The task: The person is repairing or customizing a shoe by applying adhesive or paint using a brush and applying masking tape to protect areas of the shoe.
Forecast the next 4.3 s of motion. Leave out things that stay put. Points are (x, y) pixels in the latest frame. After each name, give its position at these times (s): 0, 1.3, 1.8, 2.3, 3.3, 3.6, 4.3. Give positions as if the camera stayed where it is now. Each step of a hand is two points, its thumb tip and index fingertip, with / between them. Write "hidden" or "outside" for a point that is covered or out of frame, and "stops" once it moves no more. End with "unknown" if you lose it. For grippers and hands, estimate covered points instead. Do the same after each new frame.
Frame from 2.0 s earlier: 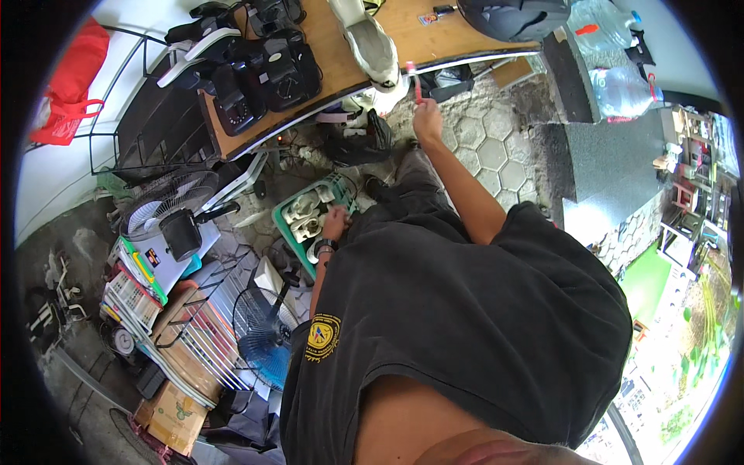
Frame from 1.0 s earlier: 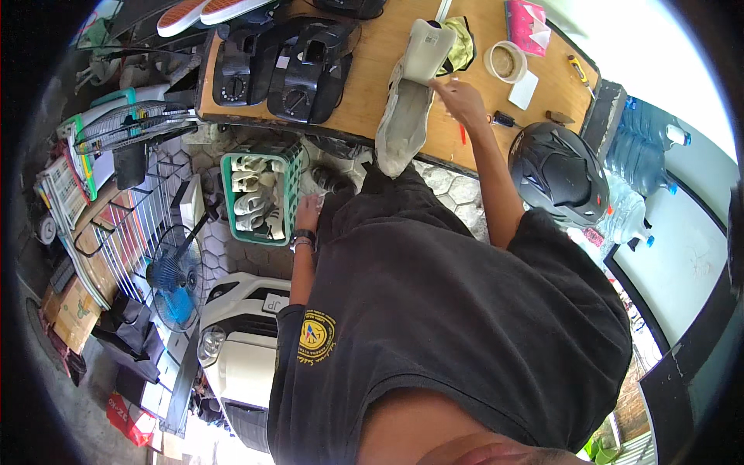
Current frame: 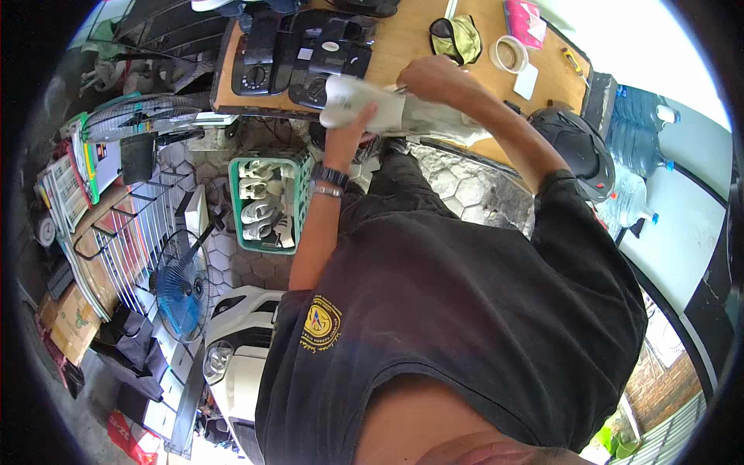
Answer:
white sneaker: (403, 114) (407, 96) stops
left hand: (376, 108)/(366, 103) (315, 215)/(314, 210) (288, 200)/(290, 199) (262, 212)/(271, 212) (301, 244)/(300, 245) (205, 201)/(209, 186) (318, 156)/(330, 136)
right hand: (413, 87)/(409, 86) (705, 281)/(681, 292) unknown

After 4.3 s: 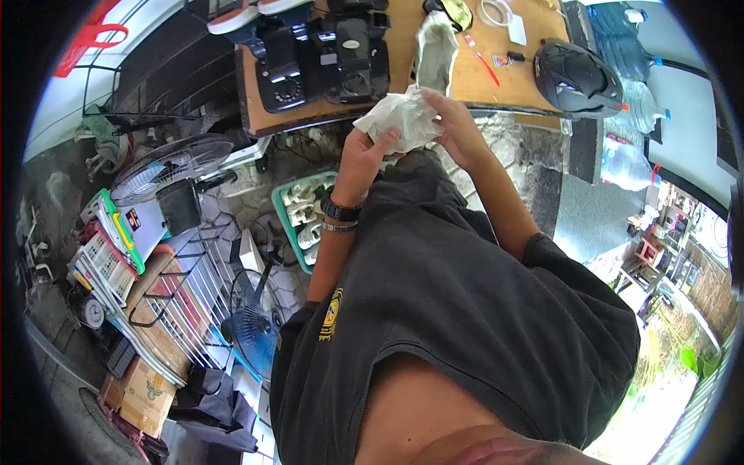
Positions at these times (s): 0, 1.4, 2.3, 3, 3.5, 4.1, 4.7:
white tissue sheet: (399, 120) (419, 121) (424, 101) (437, 102) (423, 104) (425, 95) (425, 72)
left hand: (393, 127)/(393, 111) (407, 145)/(405, 150) (412, 107)/(408, 96) (434, 103)/(427, 100) (418, 101)/(416, 99) (425, 101)/(417, 93) (407, 95)/(393, 90)
right hand: (429, 94)/(413, 94) (416, 93)/(423, 81) (441, 95)/(450, 89) (452, 93)/(446, 83) (430, 109)/(429, 98) (436, 93)/(429, 83) (428, 67)/(425, 65)

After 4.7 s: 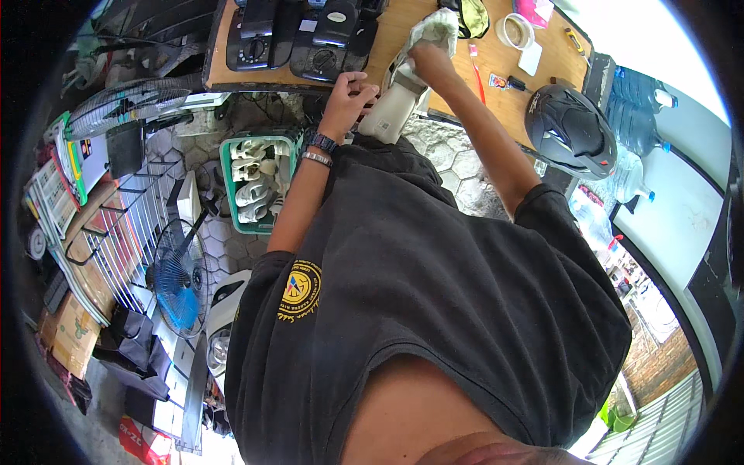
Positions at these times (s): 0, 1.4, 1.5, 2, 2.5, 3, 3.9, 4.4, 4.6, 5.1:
red toothbrush: (478, 73) (478, 73) (478, 73) (478, 69) (521, 51) (425, 103) (416, 114) (530, 52) (522, 50) (426, 107)
white tissue sheet: (412, 66) (405, 82) (402, 89) stops
left hand: (376, 88)/(365, 78) (399, 102)/(395, 92) (400, 102)/(394, 92) (399, 105)/(393, 93) (400, 104)/(393, 93) (398, 112)/(396, 96) (386, 109)/(383, 106) (389, 116)/(392, 107) (389, 115)/(393, 107) (371, 105)/(374, 99)
right hand: (416, 63)/(414, 60) (406, 126)/(402, 106) (424, 113)/(424, 98) (480, 86)/(486, 83) (522, 62)/(527, 57) (442, 118)/(438, 108) (443, 127)/(434, 117) (527, 71)/(527, 66) (529, 57)/(531, 54) (452, 115)/(449, 106)

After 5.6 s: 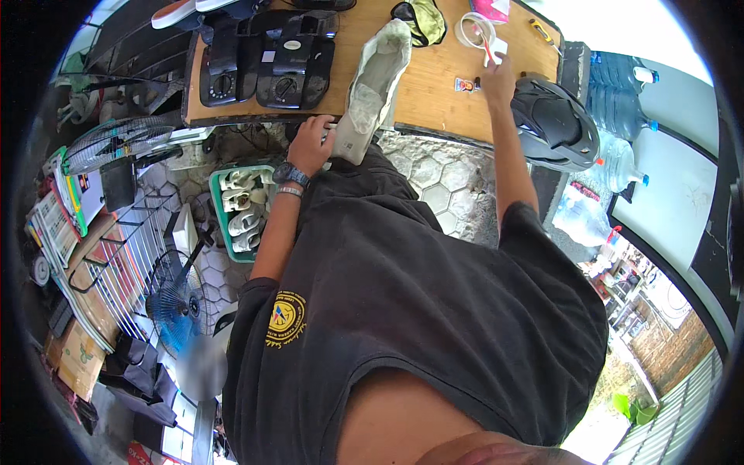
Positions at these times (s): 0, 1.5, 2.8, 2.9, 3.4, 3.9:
red toothbrush: (486, 49) (386, 83) (387, 126) (390, 125) (435, 96) (430, 90)
left hand: (332, 131)/(331, 119) (323, 138)/(320, 128) (341, 144)/(340, 136) (341, 145)/(339, 136) (281, 180)/(284, 178) (281, 227)/(281, 224)
right hand: (488, 62)/(490, 58) (392, 69)/(398, 67) (406, 129)/(404, 121) (406, 134)/(403, 126) (447, 111)/(449, 107) (431, 52)/(435, 46)

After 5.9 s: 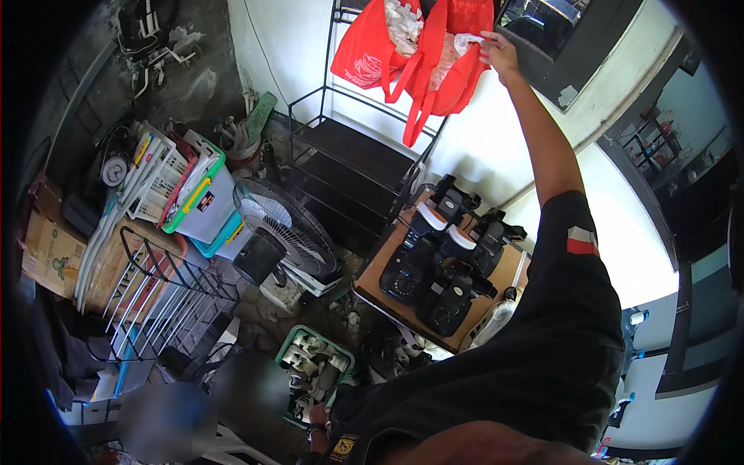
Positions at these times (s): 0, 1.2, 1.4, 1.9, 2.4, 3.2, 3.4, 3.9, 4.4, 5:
white tissue sheet: (466, 43) (430, 367) (439, 369) (480, 383) (475, 385) (431, 398) (433, 389) (453, 370) (454, 363) (458, 367)
left hand: (328, 405)/(325, 408) (431, 372)/(424, 352) (434, 376)/(431, 362) (472, 386)/(470, 364) (474, 382)/(460, 366) (437, 389)/(431, 386) (433, 373)/(428, 372) (450, 351)/(441, 356) (450, 347)/(445, 344) (454, 356)/(455, 344)
right hand: (483, 42)/(479, 35) (447, 361)/(442, 356) (460, 368)/(454, 368) (490, 380)/(487, 380) (493, 383)/(489, 383) (443, 386)/(437, 385) (452, 382)/(445, 383) (473, 366)/(467, 369) (471, 360)/(471, 367) (493, 364)/(502, 363)

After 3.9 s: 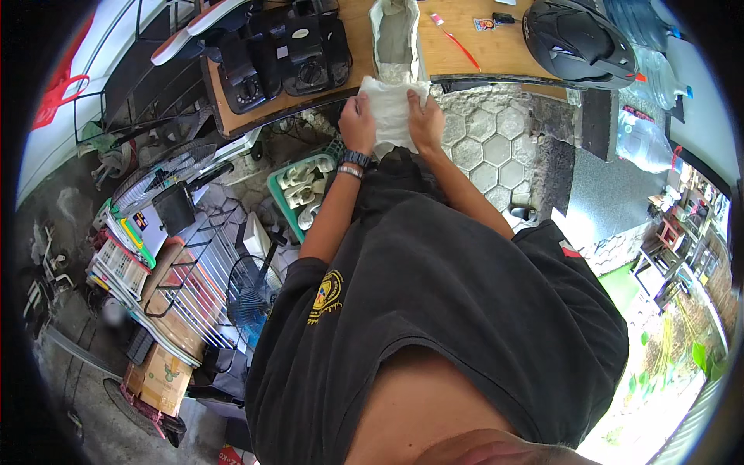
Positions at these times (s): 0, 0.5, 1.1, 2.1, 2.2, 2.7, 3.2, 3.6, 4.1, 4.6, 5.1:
red toothbrush: (456, 42) (456, 42) (456, 42) outside (463, 8) (423, 79) (439, 60) outside (422, 74) (419, 107) (425, 110)
left hand: (364, 95)/(366, 105) (365, 88)/(359, 88) (382, 94)/(373, 77) (372, 107)/(364, 89) (372, 110)/(369, 93) (377, 115)/(378, 98) (376, 118)/(376, 99) (347, 123)/(348, 109) (327, 191)/(326, 189) (317, 179)/(319, 177) (326, 187)/(323, 183)
right hand: (409, 91)/(413, 96) (410, 81)/(423, 87) (453, 65)/(467, 57) (491, 4)/(492, 5) (476, 24)/(474, 25) (449, 91)/(447, 86) (466, 68)/(462, 61) outside (451, 76)/(449, 71) (449, 109)/(445, 103) (454, 111)/(450, 106)

